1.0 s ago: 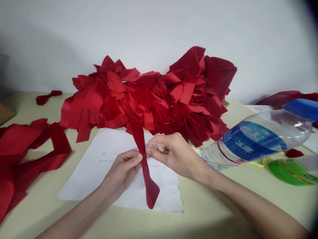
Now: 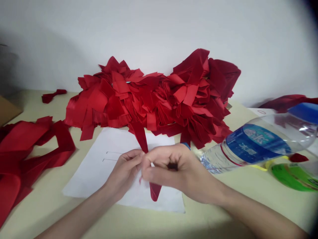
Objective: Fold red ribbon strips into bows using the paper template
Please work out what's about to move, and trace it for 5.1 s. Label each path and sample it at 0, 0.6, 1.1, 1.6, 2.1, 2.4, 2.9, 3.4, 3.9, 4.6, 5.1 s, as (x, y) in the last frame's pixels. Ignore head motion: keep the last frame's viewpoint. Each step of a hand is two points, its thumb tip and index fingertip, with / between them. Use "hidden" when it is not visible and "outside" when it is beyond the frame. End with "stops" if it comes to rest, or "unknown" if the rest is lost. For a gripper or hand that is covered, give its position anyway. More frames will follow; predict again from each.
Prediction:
thin red thread: (141, 179) (158, 157) (151, 152) (172, 164) (152, 156) (151, 155) hidden hidden hidden hidden hidden
right hand: (144, 172)/(145, 180) (146, 150)/(147, 154) (153, 149)/(154, 151) (154, 164)/(146, 145) (154, 153)/(152, 158) (153, 154)/(152, 160) (149, 154)/(149, 159) (150, 152)/(151, 158) (151, 153)/(153, 157) (156, 154)/(154, 158) (152, 151)/(152, 154)

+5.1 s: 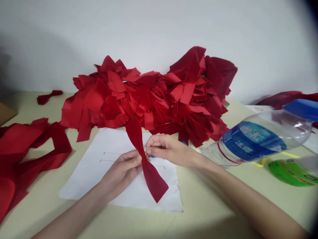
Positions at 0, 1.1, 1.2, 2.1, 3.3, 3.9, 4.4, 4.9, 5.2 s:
folded red ribbon strip: (144, 159) (142, 163) (143, 160) (132, 162) (141, 165) (146, 175) (136, 188) (136, 179) (142, 186)
left hand: (144, 154)/(148, 157) (145, 160)/(146, 156) (145, 157)/(145, 156) (142, 154)/(142, 165) (144, 152)/(141, 161) (143, 178)/(138, 184) (130, 186)/(125, 190) (114, 161)/(121, 157) (108, 182)/(120, 171)
right hand: (149, 151)/(149, 154) (144, 160)/(142, 159) (144, 157)/(142, 156) (143, 155)/(145, 162) (163, 150)/(163, 154) (164, 154)/(149, 141) (147, 180)/(149, 183) (152, 175)/(153, 180) (160, 177)/(162, 182)

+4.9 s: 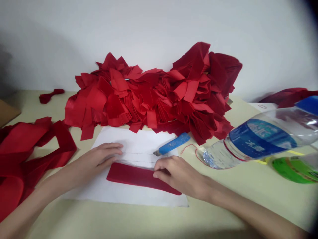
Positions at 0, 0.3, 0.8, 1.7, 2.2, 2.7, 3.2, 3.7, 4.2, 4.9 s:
folded red ribbon strip: (142, 177) (148, 183) (143, 180) (142, 177) (142, 178) (143, 177) (142, 177) (143, 178) (146, 177) (146, 177)
left hand: (119, 159)/(125, 155) (114, 180)/(125, 169) (131, 208)/(134, 187) (130, 205)/(131, 184) (130, 206)/(130, 184) (129, 200)/(132, 181) (128, 199)/(132, 181) (131, 200)/(133, 183) (138, 176)/(148, 178) (140, 174)/(149, 178)
right hand: (157, 173)/(158, 177) (165, 174)/(167, 179) (157, 170)/(160, 176) (157, 167)/(159, 167) (177, 183)/(169, 174) (184, 187)/(174, 181) (186, 186)/(174, 179) (179, 185)/(172, 179) (158, 185)/(154, 186) (152, 187)/(151, 189)

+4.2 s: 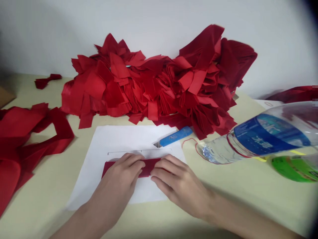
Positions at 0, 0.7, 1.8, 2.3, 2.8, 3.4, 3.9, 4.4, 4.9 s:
folded red ribbon strip: (144, 168) (144, 168) (143, 170) (143, 169) (138, 152) (143, 169) (141, 171) (142, 166) (142, 167)
left hand: (136, 167)/(146, 169) (138, 165)/(148, 169) (138, 160)/(141, 165) (140, 163)/(143, 165) (123, 161)/(136, 156) (131, 186)/(143, 171) (104, 180)/(107, 159) (119, 192)/(123, 173) (130, 195)/(127, 172)
right hand: (156, 176)/(152, 177) (150, 177)/(149, 179) (150, 161)/(147, 162) (147, 161)/(147, 165) (165, 156)/(162, 154) (179, 177)/(177, 166) (180, 173)/(176, 164) (179, 172)/(175, 162) (178, 171)/(174, 162)

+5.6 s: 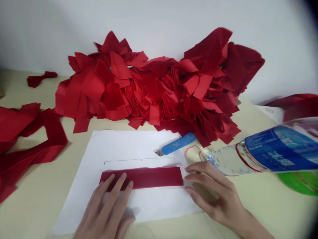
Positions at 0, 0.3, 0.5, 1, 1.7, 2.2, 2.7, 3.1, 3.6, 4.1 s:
left hand: (129, 211)/(132, 185) (127, 210)/(131, 185) (128, 208)/(131, 184) (129, 207)/(132, 183) (126, 211)/(133, 186) (127, 210)/(135, 186) (126, 209)/(134, 186) (132, 197)/(141, 195) (135, 187)/(143, 189) (138, 184)/(146, 178)
right hand: (190, 186)/(187, 181) (185, 190)/(177, 185) (184, 190)/(176, 185) (183, 192)/(174, 185) (149, 188)/(148, 179) (150, 184)/(146, 180) (150, 185)/(146, 181) (149, 185)/(146, 182) (149, 186)/(148, 182) (150, 186)/(145, 179)

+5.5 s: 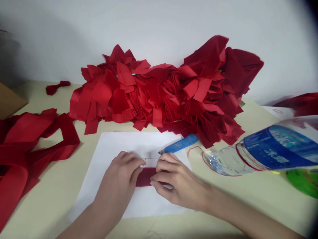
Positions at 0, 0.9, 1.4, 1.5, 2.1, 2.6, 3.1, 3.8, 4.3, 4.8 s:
folded red ribbon strip: (145, 177) (148, 179) (149, 180) (149, 180) (149, 178) stops
left hand: (138, 167)/(147, 169) (140, 169)/(144, 177) (144, 170)/(149, 173) (146, 173)/(150, 175) (143, 170)/(144, 177) (147, 191)/(152, 190) (149, 183)/(154, 192) (145, 173)/(149, 180) (144, 173)/(147, 182) (143, 171)/(145, 180)
right hand: (155, 178)/(157, 186) (155, 171)/(150, 173) (155, 171)/(153, 175) (155, 171)/(154, 175) (173, 177)/(175, 177) (162, 193)/(161, 179) (157, 185)/(160, 190) (158, 173)/(157, 179) (157, 173)/(157, 177) (158, 174)/(153, 174)

